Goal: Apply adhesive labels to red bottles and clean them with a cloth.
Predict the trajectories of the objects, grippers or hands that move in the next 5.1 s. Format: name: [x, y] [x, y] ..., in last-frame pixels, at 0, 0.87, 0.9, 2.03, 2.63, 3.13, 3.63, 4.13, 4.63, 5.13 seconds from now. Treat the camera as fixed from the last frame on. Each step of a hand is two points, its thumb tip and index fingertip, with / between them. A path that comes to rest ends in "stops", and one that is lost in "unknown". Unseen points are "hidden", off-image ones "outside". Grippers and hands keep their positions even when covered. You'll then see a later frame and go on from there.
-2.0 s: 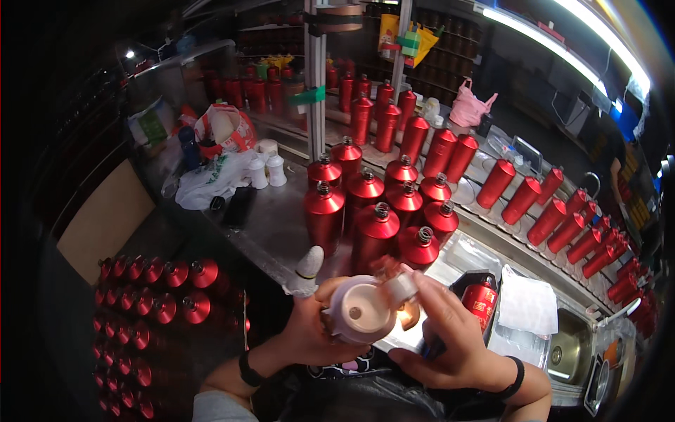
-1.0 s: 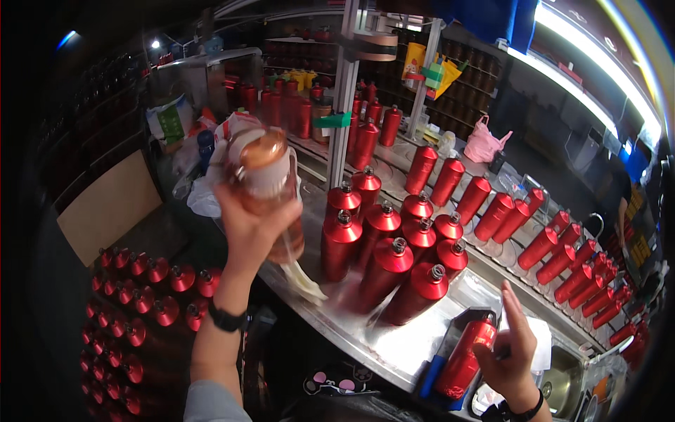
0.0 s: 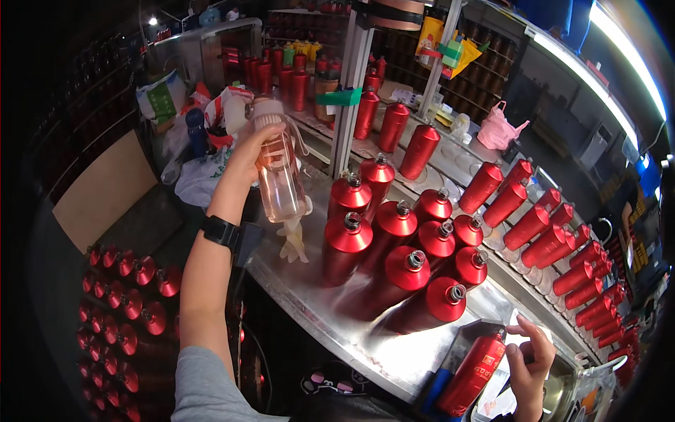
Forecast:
clear pink water bottle: [277, 164] [280, 183] [276, 183] [320, 162] [315, 140] [335, 153] stops
cream rubber glove: [293, 237] [319, 289] [318, 293] [388, 325] [381, 305] [401, 319] [430, 355] [266, 95] hidden hidden
left hand: [281, 127]/[278, 125] [267, 99]/[288, 108] [266, 101]/[287, 110] [335, 159]/[312, 143] [321, 161]/[323, 156] [357, 363]/[405, 294] [407, 320]/[431, 292] [260, 103]/[252, 80] [275, 135]/[267, 133] [266, 108]/[264, 101]
right hand: [509, 350]/[523, 319] [313, 323]/[307, 280] [313, 322]/[308, 281] [384, 367]/[380, 331] [380, 362]/[377, 318] [388, 381]/[388, 342] [440, 407]/[447, 350] [526, 385]/[536, 348] [550, 385]/[559, 363] [536, 382]/[543, 359]

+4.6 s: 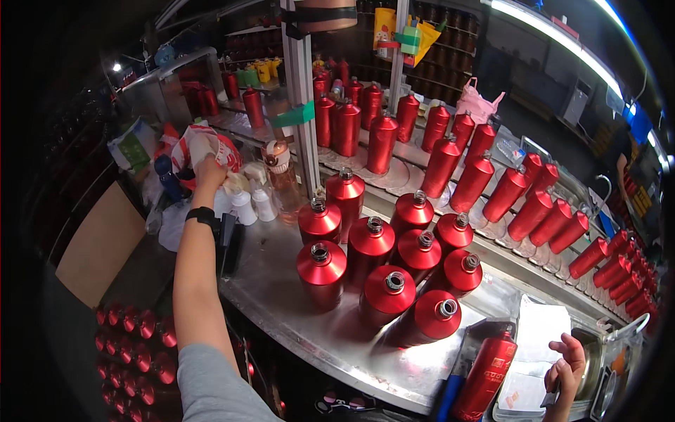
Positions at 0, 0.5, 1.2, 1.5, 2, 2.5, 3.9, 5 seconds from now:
red bottle with gold lettering: [485, 376] [485, 376] [485, 376] [490, 374] [497, 372] stops
white cover sheet: [542, 330] [542, 330] [542, 330] [542, 330] [542, 330] [542, 330] [541, 327] [593, 331]
small blue-grey scraper: hidden hidden hidden hidden hidden [524, 400] [524, 371] [604, 346]
left hand: [227, 163]/[219, 162] [203, 141]/[202, 133] [472, 374]/[466, 333] [483, 366]/[464, 334] [492, 370]/[490, 334] [495, 386]/[500, 369] [473, 385]/[483, 364] [474, 383]/[484, 361]
right hand: [562, 361]/[568, 336] [546, 364]/[549, 339] [503, 394]/[509, 375] [506, 382]/[507, 368] [501, 368]/[501, 355] [504, 370]/[503, 364] [516, 352]/[517, 352] [624, 336]/[625, 336]

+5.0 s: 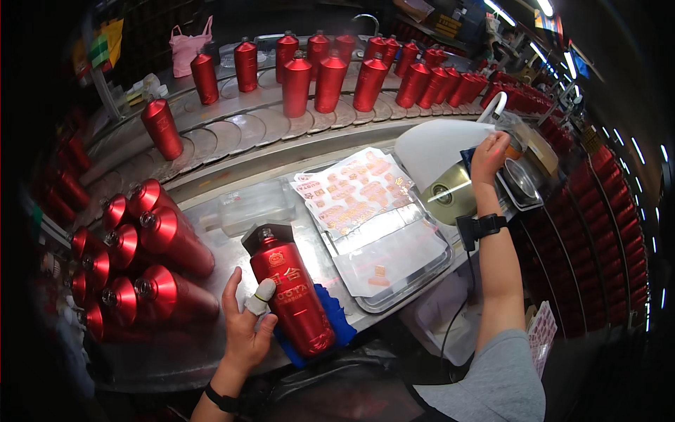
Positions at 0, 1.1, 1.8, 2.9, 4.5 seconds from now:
white cover sheet: [441, 148] [474, 324] hidden hidden hidden
small gold square label: [379, 276] [379, 276] [379, 275] [377, 257] [308, 314]
small blue-grey scraper: [467, 158] [495, 310] [413, 282] [402, 255] [350, 345]
left hand: [278, 316]/[270, 287] [269, 312]/[253, 277] [276, 318]/[263, 284] [287, 320]/[247, 277] [307, 331]/[255, 283]
right hand: [493, 134]/[495, 133] [502, 292]/[508, 289] [390, 267]/[398, 253] [379, 250]/[382, 237] [317, 326]/[328, 300]

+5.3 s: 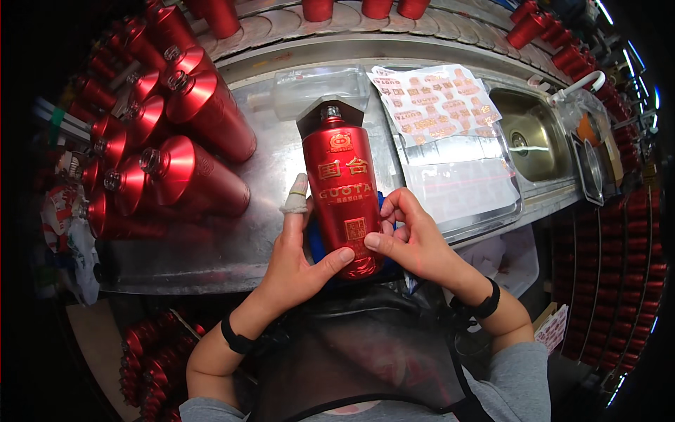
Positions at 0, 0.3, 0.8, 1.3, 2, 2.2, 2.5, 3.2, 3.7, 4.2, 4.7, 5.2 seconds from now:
small blue-grey scraper: [409, 281] [404, 279] [405, 279] [391, 276] [403, 271] [400, 275] [407, 276] [414, 276] [412, 280] [416, 276] [410, 276] [384, 235]
left hand: [352, 252]/[302, 176] [353, 252]/[303, 176] [349, 238]/[305, 173] [343, 239]/[306, 179] [351, 223]/[308, 167] [353, 226]/[306, 166] [347, 243]/[304, 178] [344, 251]/[309, 182] [346, 251]/[308, 182] [345, 250]/[309, 182] [354, 238]/[312, 176] [346, 251]/[303, 182]
right hand: [366, 241]/[386, 217] [361, 237]/[386, 217] [361, 233]/[385, 217] [352, 228]/[377, 217] [361, 229]/[383, 216] [361, 234]/[381, 219] [366, 236]/[381, 217] [375, 232]/[382, 219] [370, 242]/[384, 219] [368, 237]/[384, 219] [364, 235]/[384, 220] [382, 234]/[389, 206]

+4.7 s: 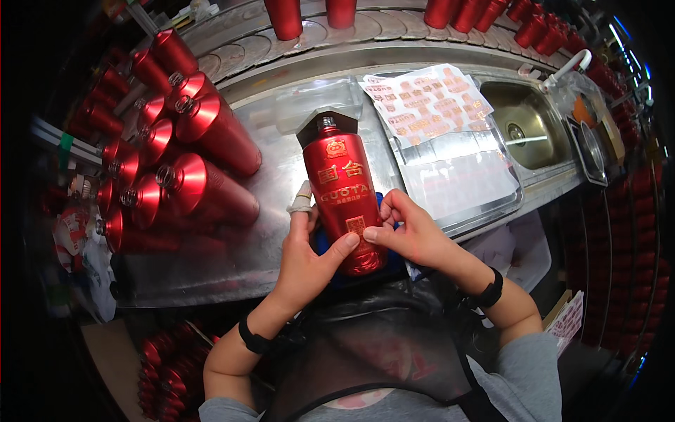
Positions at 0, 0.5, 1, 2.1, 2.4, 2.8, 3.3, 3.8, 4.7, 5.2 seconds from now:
red bottle with gold lettering: [344, 198] [337, 197] [345, 198] [343, 195] [341, 196] [343, 191] [345, 197] [345, 197] [345, 197] [357, 190]
small blue-grey scraper: [413, 270] [384, 231] [377, 208] [396, 244] [409, 238] [418, 228] [377, 266] [356, 267] [403, 237] hidden
left hand: [356, 237]/[314, 183] [351, 250]/[306, 189] [351, 251]/[312, 190] [349, 276]/[348, 247] [331, 272]/[329, 243] [362, 255]/[365, 229] [330, 276]/[326, 245] [325, 269]/[326, 233] [333, 220]/[338, 186] [319, 127]/[336, 139]
right hand: [366, 233]/[385, 219] [381, 230]/[386, 204] [381, 217]/[375, 199] [392, 242]/[397, 228] [403, 226]/[413, 218] [414, 217]/[419, 205] [400, 280]/[384, 274] [370, 283]/[362, 279] [400, 234]/[409, 221] [392, 257]/[403, 212]

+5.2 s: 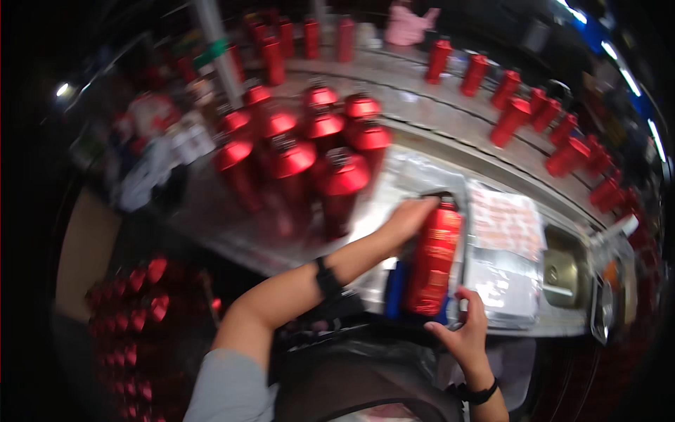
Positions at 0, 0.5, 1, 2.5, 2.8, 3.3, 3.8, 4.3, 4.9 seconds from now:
red bottle with gold lettering: [433, 258] [420, 292] [178, 383] hidden hidden hidden hidden hidden hidden
plain red bottle: [341, 190] [341, 190] [341, 190] [341, 190] [341, 190] [331, 195] [339, 207] [418, 287] [421, 272]
small gold square label: [436, 279] [419, 333] hidden hidden hidden hidden hidden hidden hidden
left hand: [437, 199]/[440, 214] [413, 213]/[419, 228] [151, 372]/[143, 354] outside unknown
right hand: [434, 319]/[460, 290] [429, 339]/[451, 298] [408, 300]/[401, 300] [321, 330]/[327, 317] [377, 312]/[372, 304] [509, 318]/[506, 315] [478, 328]/[477, 318] [425, 351]/[466, 287] [420, 329]/[453, 275]

